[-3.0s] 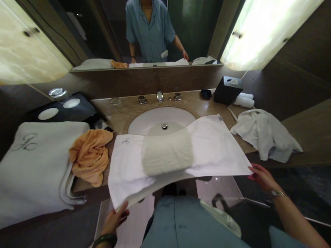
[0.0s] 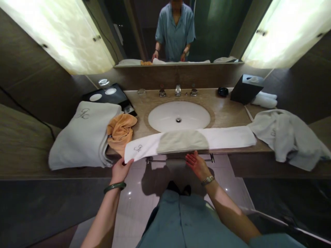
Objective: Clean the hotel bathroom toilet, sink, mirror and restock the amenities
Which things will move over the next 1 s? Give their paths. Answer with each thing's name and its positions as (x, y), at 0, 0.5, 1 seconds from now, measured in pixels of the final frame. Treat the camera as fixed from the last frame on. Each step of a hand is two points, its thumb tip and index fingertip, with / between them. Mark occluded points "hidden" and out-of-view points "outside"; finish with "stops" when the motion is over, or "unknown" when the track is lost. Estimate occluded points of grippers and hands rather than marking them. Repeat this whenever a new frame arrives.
white monogrammed hand towel: (186, 141) (193, 182) (216, 214)
left hand: (134, 159)/(131, 160) (122, 233)/(123, 227) outside/(201, 221)
right hand: (194, 149)/(190, 155) (203, 182)/(204, 177) (258, 215)/(251, 212)

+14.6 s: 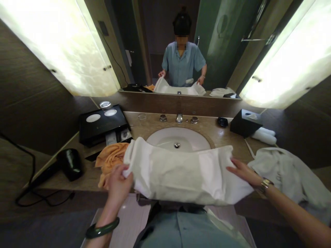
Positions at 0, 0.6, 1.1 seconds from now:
large white monogrammed bath towel: (184, 172) (182, 173) (211, 171)
left hand: (135, 174)/(134, 171) (159, 182)/(149, 178) (233, 209)/(228, 200)
right hand: (223, 168)/(223, 164) (189, 181)/(184, 167) (217, 147)/(215, 137)

